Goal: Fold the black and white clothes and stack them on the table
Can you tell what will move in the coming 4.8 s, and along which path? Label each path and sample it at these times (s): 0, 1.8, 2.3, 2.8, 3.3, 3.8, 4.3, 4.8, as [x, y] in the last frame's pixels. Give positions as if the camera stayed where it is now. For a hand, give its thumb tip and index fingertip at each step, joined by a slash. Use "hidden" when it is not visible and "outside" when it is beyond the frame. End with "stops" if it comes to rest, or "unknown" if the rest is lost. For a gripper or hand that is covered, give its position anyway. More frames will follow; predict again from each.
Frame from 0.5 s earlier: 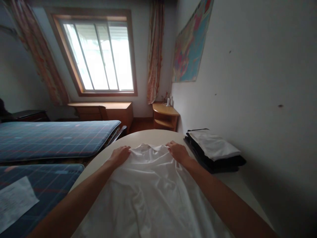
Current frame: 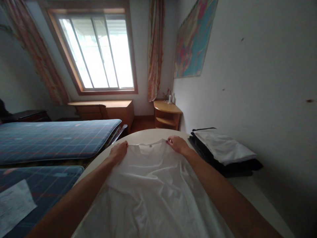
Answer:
white T-shirt: [150, 195] [154, 193] [151, 190] [150, 188] [144, 189] [140, 190] stops
left hand: [127, 145]/[127, 147] [138, 157]/[138, 155] [135, 148]/[135, 144] [131, 151]/[130, 144] [133, 155]/[130, 145] [146, 164]/[142, 155] [139, 166]/[134, 156] unknown
right hand: [167, 141]/[168, 143] [185, 147]/[185, 145] [161, 151]/[159, 146] [162, 148]/[161, 144] [181, 152]/[182, 152] [179, 149]/[181, 143] [186, 151]/[187, 150] [186, 139]/[190, 136]

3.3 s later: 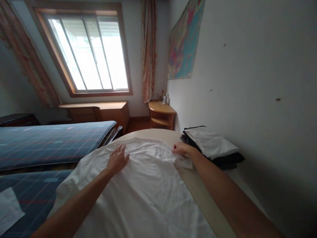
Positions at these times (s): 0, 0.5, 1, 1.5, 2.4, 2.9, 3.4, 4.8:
white T-shirt: [138, 188] [134, 189] [132, 190] [133, 188] [132, 189] [133, 187] [132, 187] [131, 189]
left hand: [127, 155]/[124, 146] [139, 163]/[136, 154] [132, 165]/[128, 156] unknown
right hand: [173, 150]/[174, 150] [172, 147]/[174, 141] [178, 149]/[180, 148] [178, 138]/[181, 134] [176, 157]/[175, 152] [165, 151]/[167, 147] [171, 147]/[173, 142] [170, 138]/[166, 133]

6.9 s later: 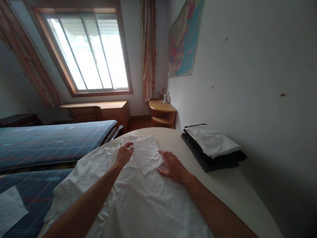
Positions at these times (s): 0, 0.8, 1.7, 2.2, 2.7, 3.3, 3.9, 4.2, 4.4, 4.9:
white T-shirt: [130, 186] [131, 185] [131, 183] [131, 182] [130, 183] [130, 185] [132, 182] [134, 182] [133, 185] [134, 193]
left hand: [132, 148]/[133, 143] [135, 149]/[135, 147] [156, 140]/[155, 137] [153, 142]/[155, 138] [142, 144]/[144, 141] [138, 151]/[136, 147] [152, 155]/[147, 147] [154, 155]/[153, 148] [158, 165]/[158, 155] [164, 174]/[162, 161]
right hand: [159, 169]/[157, 153] [168, 163]/[165, 161] [165, 168]/[161, 168] [166, 165]/[162, 163] [154, 169]/[152, 169] [151, 169]/[149, 162] [159, 165]/[158, 156] [167, 167]/[164, 159] [177, 179]/[173, 168] [190, 181]/[190, 177]

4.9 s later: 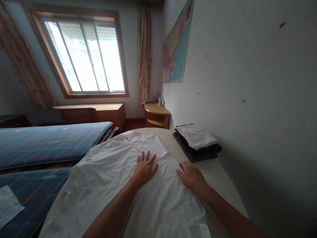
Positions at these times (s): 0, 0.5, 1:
left hand: [157, 165]/[155, 155] [156, 163]/[155, 154] [155, 156]/[156, 148]
right hand: [179, 169]/[179, 167] [173, 163]/[169, 156] [167, 175]/[155, 163]

